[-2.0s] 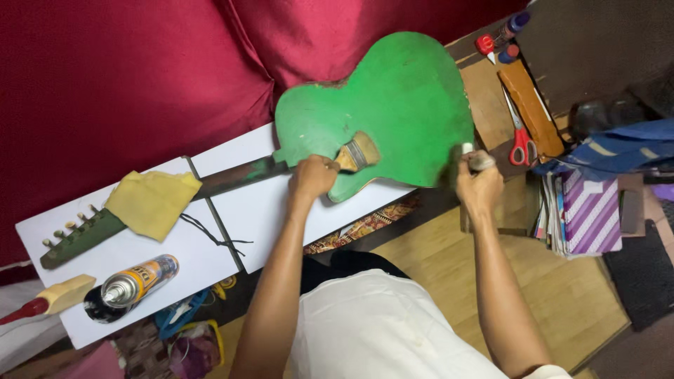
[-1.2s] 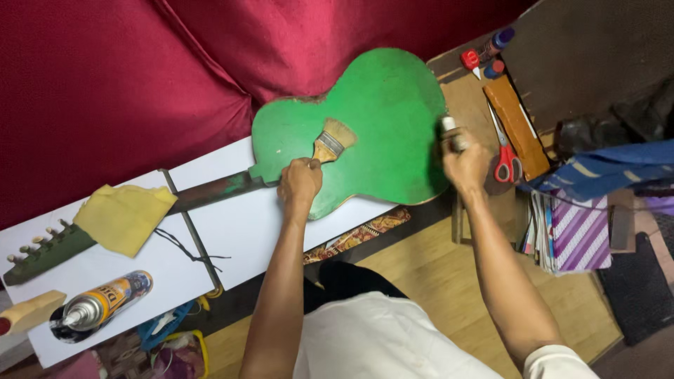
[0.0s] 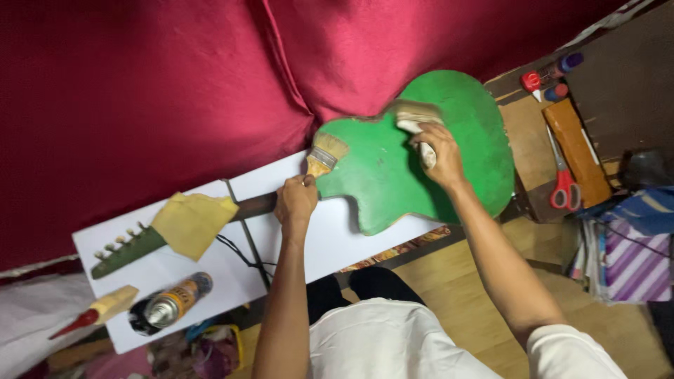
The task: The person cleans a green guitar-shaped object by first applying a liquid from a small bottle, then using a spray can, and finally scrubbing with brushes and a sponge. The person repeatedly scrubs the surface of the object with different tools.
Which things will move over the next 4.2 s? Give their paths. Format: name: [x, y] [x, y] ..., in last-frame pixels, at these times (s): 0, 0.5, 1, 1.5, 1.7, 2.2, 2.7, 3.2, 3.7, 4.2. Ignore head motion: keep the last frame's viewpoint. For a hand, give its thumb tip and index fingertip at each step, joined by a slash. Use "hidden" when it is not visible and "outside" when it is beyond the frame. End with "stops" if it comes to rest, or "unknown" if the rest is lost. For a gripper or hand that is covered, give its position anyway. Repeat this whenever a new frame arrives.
small paintbrush with red-tipped wooden handle: [321, 161] [280, 176] [303, 174] [338, 176] [348, 171] [367, 144] [385, 145] [311, 187] [291, 176] [253, 178]
wide paintbrush with white handle: [418, 131] [341, 148] [350, 210] [409, 202] [449, 170] [457, 109] [480, 158] [386, 208] [349, 189] [332, 184]
left hand: [310, 176]/[307, 178] [266, 189]/[263, 193] [292, 192]/[292, 192] [320, 177]/[314, 179] [327, 173]/[324, 178] [356, 156]/[354, 159] [370, 154]/[364, 157] [295, 200]/[297, 202] [274, 176]/[275, 177] [240, 197]/[240, 192]
right hand: [420, 155]/[410, 148] [345, 171]/[338, 164] [359, 233]/[355, 227] [417, 222]/[409, 214] [439, 189]/[430, 180] [452, 126]/[445, 113] [474, 176]/[472, 166] [396, 231]/[392, 220] [346, 210]/[343, 202] [321, 206]/[316, 199]

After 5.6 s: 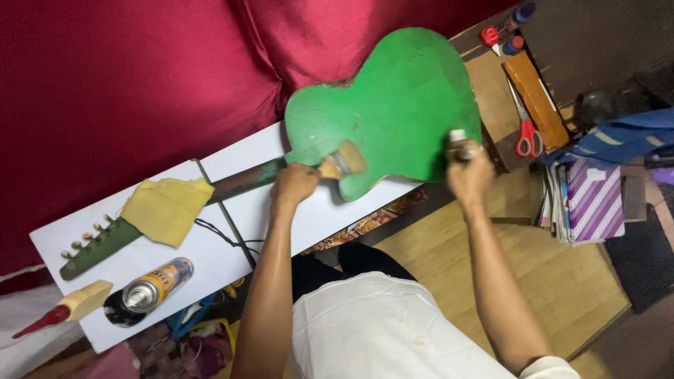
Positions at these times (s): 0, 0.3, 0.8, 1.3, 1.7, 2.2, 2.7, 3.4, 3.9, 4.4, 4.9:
small paintbrush with red-tipped wooden handle: [335, 165] [359, 172] [352, 154] [338, 117] [330, 123] [305, 162] [281, 226] [280, 214] stops
wide paintbrush with white handle: [459, 145] [471, 136] [486, 120] [490, 69] [433, 72] [403, 98] [290, 172] [282, 185] [181, 215] [134, 223] [242, 222]
yellow sponge: [166, 208] [166, 208] [166, 208] [166, 208] [166, 208] [166, 208] [166, 208] [176, 203] [93, 248] [181, 319] [196, 321]
left hand: [318, 172]/[318, 171] [341, 179]/[341, 181] [332, 169]/[332, 168] [329, 140]/[330, 138] [320, 146]/[322, 144] [292, 177]/[292, 183] [283, 240]/[283, 242] [201, 176]/[135, 190] [130, 242]/[32, 236] [203, 312]/[130, 325] [216, 311]/[155, 329]
right hand: [451, 151]/[454, 147] [471, 132]/[472, 130] [483, 113]/[482, 111] [474, 84]/[473, 75] [442, 97]/[430, 87] [403, 122]/[393, 116] [330, 179]/[311, 173] [311, 192]/[309, 186] [204, 203]/[201, 197] [157, 210]/[161, 203] [277, 206]/[276, 200]

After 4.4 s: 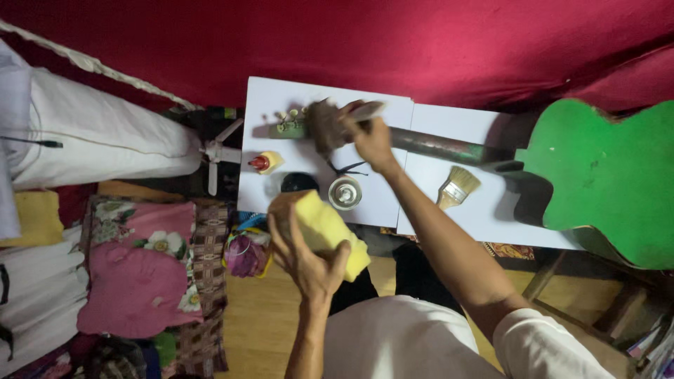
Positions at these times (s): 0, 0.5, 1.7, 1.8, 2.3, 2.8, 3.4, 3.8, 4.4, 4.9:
wide paintbrush with white handle: [341, 121] [395, 179] stops
yellow sponge: [321, 232] [311, 241] [358, 264] [360, 266] [429, 273] [556, 287] [618, 275] [611, 255] outside outside
small black cup: [296, 184] [296, 184] [296, 184] [282, 190] [356, 260] [532, 269] [579, 233] [574, 217] [555, 142] outside
left hand: [348, 240]/[288, 208] [337, 243]/[283, 224] [315, 213]/[267, 189] [318, 203]/[274, 178] [364, 265]/[338, 236] [490, 266]/[482, 223] [527, 238]/[543, 201] [522, 222]/[560, 196] [504, 163]/[537, 113] [622, 192]/outside
right hand: [346, 121]/[347, 116] [417, 185]/[415, 178] [363, 265]/[355, 236] [366, 268]/[361, 237] [417, 291]/[431, 243] [526, 312]/[541, 264] [590, 296]/[584, 241] [584, 283]/[582, 231] outside outside

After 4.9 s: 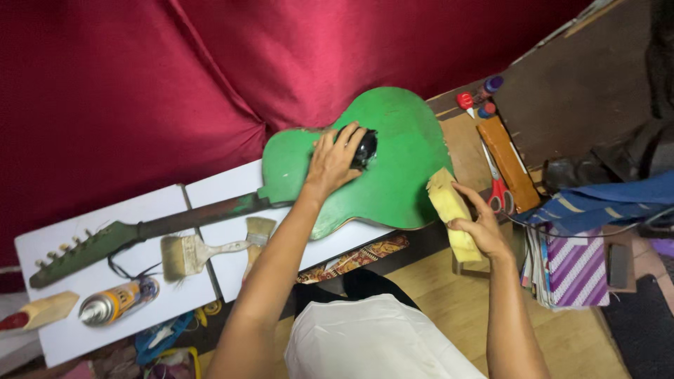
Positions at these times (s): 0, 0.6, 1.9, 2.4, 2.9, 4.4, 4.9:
yellow sponge: [454, 215] [445, 201] [375, 191] [405, 163] [396, 185] [400, 187] [371, 209]
small black cup: [361, 147] [361, 160] [232, 274] stops
left hand: [356, 173]/[362, 128] [358, 185]/[350, 137] [303, 216]/[279, 197] [321, 195]/[297, 162] [320, 191]/[297, 159] [326, 213]/[300, 155] [318, 221]/[306, 158]
right hand: [451, 227]/[452, 186] [449, 213]/[447, 171] [358, 214]/[370, 168] [382, 155]/[406, 127] [381, 196]/[380, 160] [384, 191]/[390, 158] [359, 225]/[351, 191]

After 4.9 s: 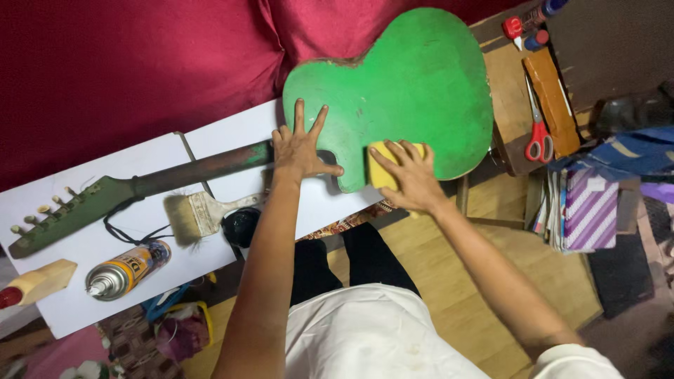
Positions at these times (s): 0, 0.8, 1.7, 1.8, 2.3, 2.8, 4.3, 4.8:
yellow sponge: [396, 171] [402, 171] [395, 143] [366, 155] [426, 160] [433, 178] [445, 170] [474, 159]
left hand: [336, 180]/[326, 106] [329, 177]/[330, 103] [326, 161]/[329, 104] [323, 163]/[328, 104] [322, 165]/[329, 105] [333, 161]/[327, 111] [391, 152]/[377, 122] [400, 156]/[374, 122]
right hand: [381, 187]/[375, 148] [388, 185]/[386, 145] [369, 147]/[385, 108] [348, 167]/[356, 122] [397, 146]/[423, 120] [408, 182]/[424, 145] [421, 182]/[429, 144] [447, 159]/[469, 125]

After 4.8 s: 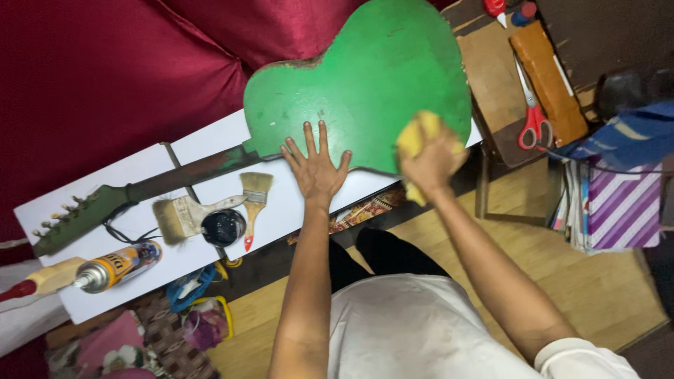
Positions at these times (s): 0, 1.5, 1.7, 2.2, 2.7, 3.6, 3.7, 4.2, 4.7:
yellow sponge: [427, 151] [429, 168] [451, 136] [449, 121] [448, 83] [417, 57] [394, 72] [422, 66] [433, 68]
left hand: [350, 153]/[320, 122] [348, 152]/[334, 117] [348, 148]/[340, 106] [348, 133]/[337, 91] [347, 131]/[336, 88] [343, 135]/[331, 93] [343, 135]/[331, 94] [344, 139]/[334, 96] [322, 114]/[293, 71]
right hand: [398, 152]/[419, 115] [406, 178]/[419, 140] [422, 133]/[450, 98] [421, 113]/[451, 85] [420, 71]/[451, 43] [388, 58]/[411, 16] [365, 86]/[379, 39] [390, 61]/[421, 22] [403, 69]/[432, 26]

